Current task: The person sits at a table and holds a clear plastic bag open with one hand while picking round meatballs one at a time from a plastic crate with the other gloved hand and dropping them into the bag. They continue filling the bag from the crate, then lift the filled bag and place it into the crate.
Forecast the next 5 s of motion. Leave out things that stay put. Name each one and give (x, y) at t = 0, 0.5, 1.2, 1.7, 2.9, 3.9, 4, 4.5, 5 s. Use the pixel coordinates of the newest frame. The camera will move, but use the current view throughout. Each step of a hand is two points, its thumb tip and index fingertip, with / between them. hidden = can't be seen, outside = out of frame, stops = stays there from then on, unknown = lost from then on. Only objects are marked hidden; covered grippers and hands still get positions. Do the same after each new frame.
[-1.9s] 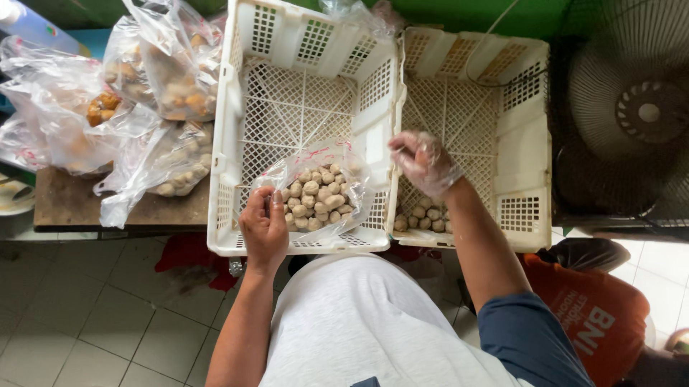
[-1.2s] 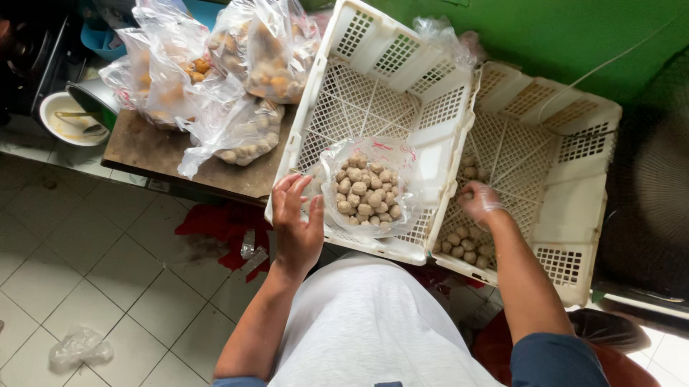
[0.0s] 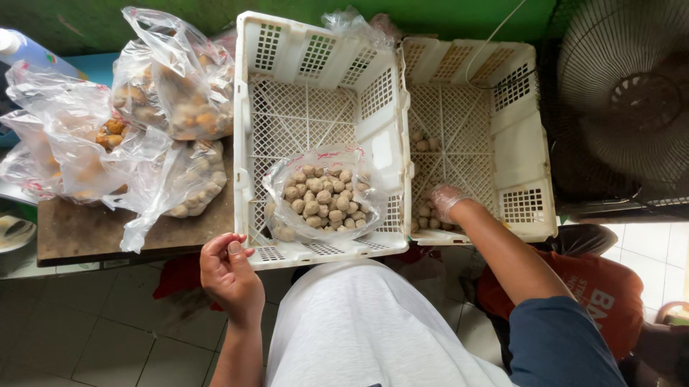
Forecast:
clear plastic carrier bag of meatballs: (186, 180) (186, 180) (186, 180) (186, 180) (169, 168) (343, 102) (381, 84) (432, 103) (426, 113)
left hand: (236, 244)/(233, 235) (313, 213)/(285, 185) (295, 224)/(290, 208) (295, 217)/(283, 201) (144, 138)/(154, 147) outside outside (406, 116)/(422, 96) (304, 216)/(294, 203)
right hand: (437, 215)/(428, 200) (425, 209)/(424, 203) (409, 180)/(411, 175) (408, 187)/(403, 177) (427, 205)/(430, 189) (414, 209)/(417, 196) (411, 209)/(415, 196) (425, 220)/(424, 206) (390, 163)/(389, 141)

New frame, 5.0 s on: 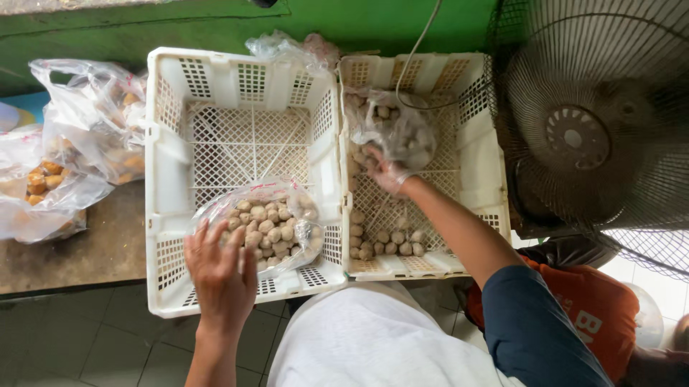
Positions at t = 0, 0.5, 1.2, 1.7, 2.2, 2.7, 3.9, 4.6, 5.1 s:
clear plastic carrier bag of meatballs: (392, 127) (392, 127) (410, 92) (394, 117) (394, 117) (394, 117) (390, 125) (397, 126) (397, 126)
left hand: (253, 245)/(243, 230) (222, 253)/(206, 245) (220, 254)/(208, 249) (222, 255)/(210, 251) (218, 255)/(207, 253) (234, 242)/(198, 219) (215, 238)/(185, 224) (229, 244)/(222, 231) (248, 234)/(238, 228)
right hand: (365, 175)/(364, 151) (361, 166)/(354, 136) (409, 59)/(429, 41) (371, 200)/(364, 184) (355, 160)/(363, 134) (356, 216)/(355, 198) (419, 101)/(421, 94) (399, 221)/(399, 207) (411, 202)/(393, 190)

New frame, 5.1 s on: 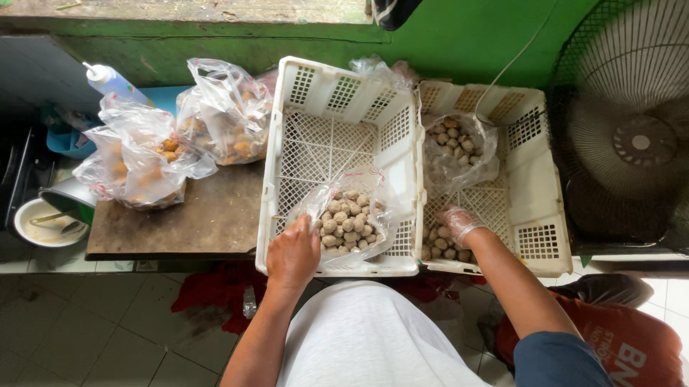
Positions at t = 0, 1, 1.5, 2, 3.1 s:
left hand: (315, 231)/(306, 225) (307, 234)/(300, 216) (304, 236)/(299, 221) (308, 234)/(303, 217) (340, 248)/(345, 223)
right hand: (451, 226)/(433, 214) (408, 220)/(405, 201) (444, 231)/(424, 218) (435, 232)/(429, 223) (424, 196)/(425, 188)

